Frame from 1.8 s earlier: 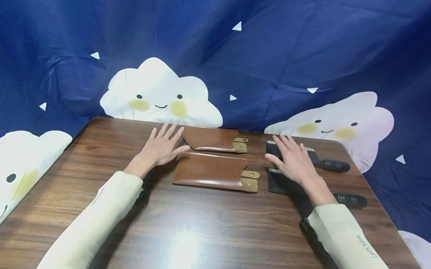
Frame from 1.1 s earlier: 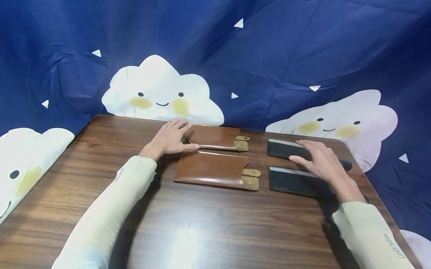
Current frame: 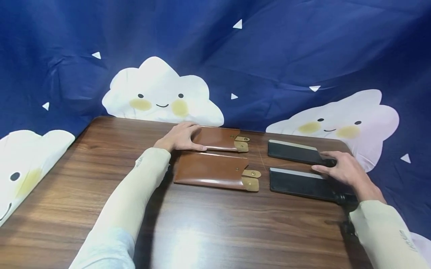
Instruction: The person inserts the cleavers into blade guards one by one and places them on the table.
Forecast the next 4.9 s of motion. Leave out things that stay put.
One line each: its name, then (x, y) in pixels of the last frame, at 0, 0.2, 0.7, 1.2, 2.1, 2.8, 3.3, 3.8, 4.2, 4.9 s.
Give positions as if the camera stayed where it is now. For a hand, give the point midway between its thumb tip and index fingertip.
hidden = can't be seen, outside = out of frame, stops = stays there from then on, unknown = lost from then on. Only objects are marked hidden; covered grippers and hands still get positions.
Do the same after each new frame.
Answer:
brown leather blade guard with curved tip: (214, 138) (214, 139) (214, 138) (213, 139) (213, 136) (207, 134) stops
narrow black cleaver: (310, 155) (310, 156) (310, 155) (309, 155) (310, 152) (309, 149) (301, 147) (295, 144) (291, 144) (282, 142)
left hand: (207, 138) (208, 137) (209, 138) (209, 139) (203, 137) (197, 135) stops
right hand: (320, 159) (323, 161) (328, 161) (329, 162) (330, 158) (329, 157) (324, 154) (318, 152) (313, 150) (303, 148)

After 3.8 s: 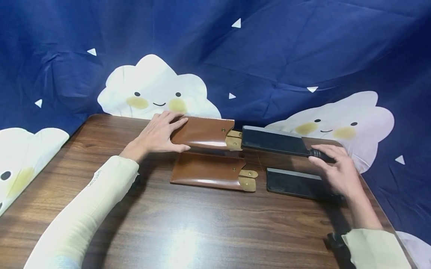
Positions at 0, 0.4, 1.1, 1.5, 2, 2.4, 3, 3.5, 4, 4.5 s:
brown leather blade guard with curved tip: (203, 133) (203, 133) (203, 134) (203, 134) (204, 133) (206, 134) (209, 135) (211, 136) stops
narrow black cleaver: (294, 145) (290, 144) (282, 142) (280, 142) (273, 141) (268, 142) (264, 141) (260, 142) (254, 142) hidden
left hand: (193, 134) (193, 134) (194, 135) (194, 135) (195, 134) (197, 135) (200, 135) (201, 136) stops
right hand: (315, 152) (310, 150) (301, 148) (299, 148) (292, 148) (287, 148) (282, 149) (278, 149) (271, 148) unknown

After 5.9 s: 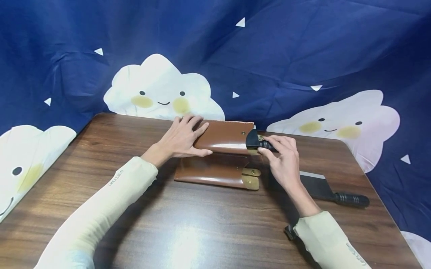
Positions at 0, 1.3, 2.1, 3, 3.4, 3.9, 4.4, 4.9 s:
narrow black cleaver: (253, 140) (247, 137) (245, 140) stops
right hand: (265, 144) (261, 139) (257, 143) (255, 144) (255, 145) (256, 144) (261, 140) (276, 147)

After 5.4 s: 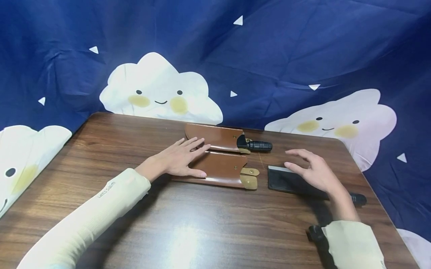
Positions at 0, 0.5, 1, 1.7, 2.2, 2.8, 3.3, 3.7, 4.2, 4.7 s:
rectangular brown leather blade guard: (212, 170) (212, 170) (212, 170) (211, 169) (210, 168) (208, 165) (208, 162) (209, 157) stops
wide black cleaver: (313, 189) (313, 189) (313, 189) (313, 189) (318, 187) (317, 184) (319, 176) (316, 170) (307, 170) (300, 169)
left hand: (213, 159) (211, 166) (209, 171) (206, 171) (204, 168) (202, 165) (202, 162) (201, 158) stops
right hand: (290, 158) (310, 167) (329, 178) (343, 187) (341, 196) (341, 191) (342, 183) (337, 178) (330, 177) (324, 176)

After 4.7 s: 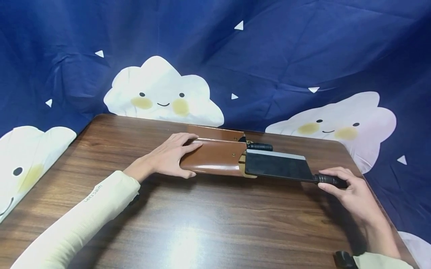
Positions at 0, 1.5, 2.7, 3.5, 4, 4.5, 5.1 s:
rectangular brown leather blade guard: (212, 158) (214, 157) (216, 155) (219, 155) (221, 155) (225, 155) (227, 155)
wide black cleaver: (298, 168) (282, 164) (273, 161) (267, 161) (264, 161) (261, 161) (260, 160)
left hand: (204, 157) (206, 158) (208, 155) (210, 156) (212, 156) (216, 155) (218, 155)
right hand: (323, 177) (304, 173) (296, 169) (288, 168) (283, 167) (281, 165) (279, 163)

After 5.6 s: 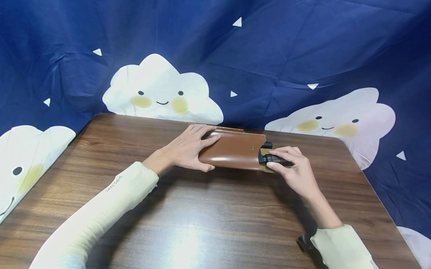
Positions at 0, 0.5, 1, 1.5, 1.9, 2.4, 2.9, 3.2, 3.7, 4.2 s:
rectangular brown leather blade guard: (232, 150) (231, 150) (232, 150) (234, 150) (233, 150) (235, 152) (231, 158) (229, 162) (226, 167) hidden
wide black cleaver: (262, 158) (261, 159) (261, 159) (263, 159) (262, 158) (263, 161) (259, 167) (256, 170) (254, 173) (253, 174)
right hand: (273, 158) (272, 157) (269, 158) (268, 158) (268, 157) (269, 160) (265, 165) (262, 168) (258, 171) (257, 172)

